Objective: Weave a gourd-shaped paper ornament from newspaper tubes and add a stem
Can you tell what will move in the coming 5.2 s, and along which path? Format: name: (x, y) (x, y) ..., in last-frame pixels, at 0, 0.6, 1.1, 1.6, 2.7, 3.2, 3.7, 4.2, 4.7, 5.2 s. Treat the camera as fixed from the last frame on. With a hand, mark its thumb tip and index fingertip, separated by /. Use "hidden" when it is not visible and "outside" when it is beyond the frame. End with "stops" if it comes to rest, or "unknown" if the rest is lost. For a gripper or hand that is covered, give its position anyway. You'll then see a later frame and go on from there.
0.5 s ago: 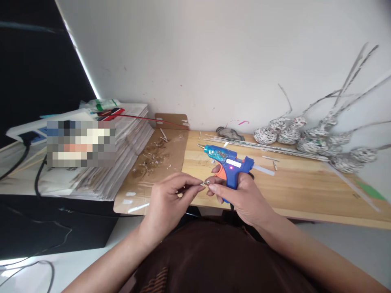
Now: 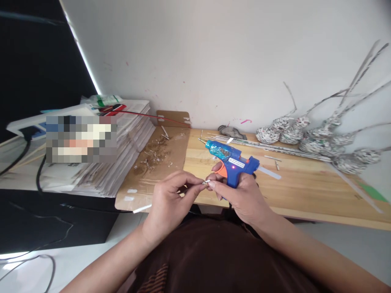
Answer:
blue hot glue gun: (232, 160) (229, 157) (233, 182) (228, 184) (223, 182) (228, 184) (221, 205) (219, 206) (226, 192) (210, 174)
long rolled newspaper tube: (172, 195) (176, 190) (168, 181) (164, 184) (152, 189) (157, 186) (158, 186) (156, 186) (154, 186) (150, 185)
left hand: (204, 186)/(203, 187) (200, 182)/(198, 181) (182, 177)/(182, 175) (180, 179)/(179, 175) (174, 182)/(171, 179) (173, 182)/(169, 181) (171, 182)/(170, 181) (170, 182)/(168, 182) stops
right hand: (209, 181)/(213, 171) (209, 175)/(211, 170) (222, 192)/(220, 200) (215, 195)/(208, 187) (213, 193)/(213, 199) (215, 196)/(215, 199) (208, 204)/(209, 199) (215, 204)/(208, 195) (209, 201)/(208, 195) (209, 179)/(205, 200)

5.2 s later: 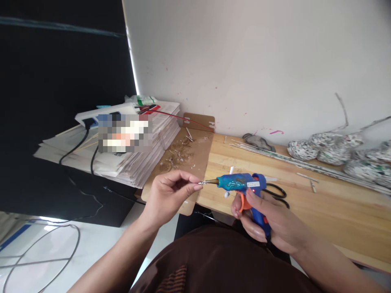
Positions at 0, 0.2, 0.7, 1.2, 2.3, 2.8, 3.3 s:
long rolled newspaper tube: (183, 186) (183, 184) (176, 184) (177, 185) (182, 186) (170, 193) (170, 192)
left hand: (202, 186)/(198, 183) (200, 184)/(196, 182) (197, 183)/(196, 182) (197, 184)/(195, 182) (198, 182)/(192, 173) (193, 183)/(190, 180) (192, 183)/(189, 180)
right hand: (245, 190)/(238, 212) (245, 188)/(239, 207) (243, 189)/(239, 212) (244, 187)/(239, 207) (238, 186)/(230, 198) (234, 192)/(233, 202) (233, 191)/(233, 203)

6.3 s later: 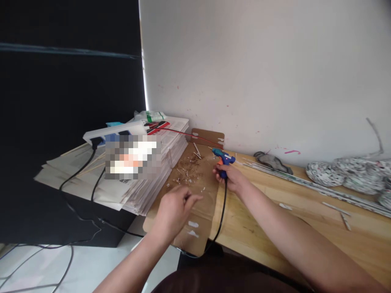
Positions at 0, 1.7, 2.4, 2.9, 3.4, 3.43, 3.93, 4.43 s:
blue hot glue gun: hidden (237, 172) (227, 170) (219, 171) (209, 170) stops
long rolled newspaper tube: hidden hidden (171, 186) (173, 186) (194, 174) (194, 174) (197, 197) (219, 224)

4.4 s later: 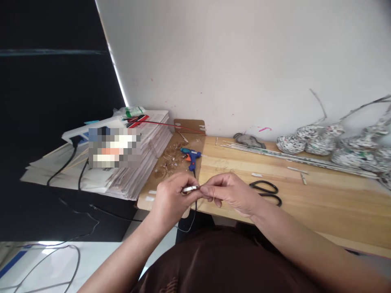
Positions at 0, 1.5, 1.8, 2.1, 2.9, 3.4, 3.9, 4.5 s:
long rolled newspaper tube: (188, 189) hidden (200, 184) (195, 184) (185, 189) (185, 189) (185, 191) (185, 193)
short white paper piece: (257, 174) (256, 174) (252, 172) (221, 172) (202, 182) (202, 184) (202, 189) (199, 187)
right hand: (199, 189)/(201, 197) (263, 172)/(264, 173) (250, 173)/(252, 175) (224, 177)/(221, 174) (202, 186)/(197, 182) (202, 189)/(201, 188) (203, 187)/(200, 189) (198, 190)/(200, 189)

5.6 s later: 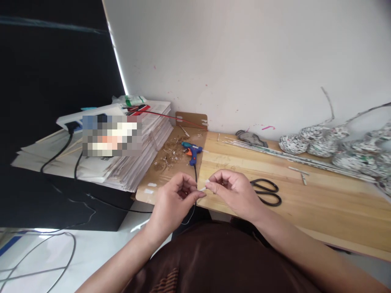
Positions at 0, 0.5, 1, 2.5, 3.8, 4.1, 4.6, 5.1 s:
long rolled newspaper tube: (197, 192) (198, 194) (187, 192) (178, 195) (182, 220) hidden hidden hidden
short white paper piece: (207, 184) (207, 188) hidden (211, 157) stops
left hand: (203, 191)/(194, 187) (202, 194)/(198, 184) (198, 190)/(198, 182) (195, 187)/(194, 186) (190, 217)/(188, 223) (187, 223)/(191, 210) (174, 220)/(176, 212) (158, 202)/(151, 200)
right hand: (205, 184)/(208, 185) (205, 180)/(205, 177) (223, 156)/(228, 171) (213, 166)/(209, 163) (268, 149)/(265, 149) (276, 161)/(272, 162) (300, 174)/(296, 167) (300, 172)/(295, 172)

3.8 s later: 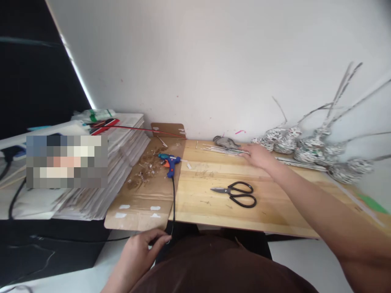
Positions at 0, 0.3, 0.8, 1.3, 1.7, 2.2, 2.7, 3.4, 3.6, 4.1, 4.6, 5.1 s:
left hand: (169, 235)/(167, 242) (168, 243)/(172, 227) (150, 243)/(153, 233) (130, 226)/(122, 225) (212, 233)/(216, 242) (215, 205)/(209, 202) (198, 209)/(193, 215) (198, 218)/(192, 225) (194, 211)/(189, 218) (177, 204)/(174, 222) (178, 222)/(174, 217) (190, 222)/(187, 222)
right hand: (240, 152)/(237, 152) (248, 162)/(246, 163) (269, 172)/(267, 165) (268, 171)/(265, 170) (243, 179)/(241, 178) (213, 204)/(217, 208) (202, 208)/(203, 215) (194, 219)/(201, 221) (193, 214)/(200, 216) (195, 208)/(196, 209) (193, 212)/(196, 211) (189, 217)/(197, 217)

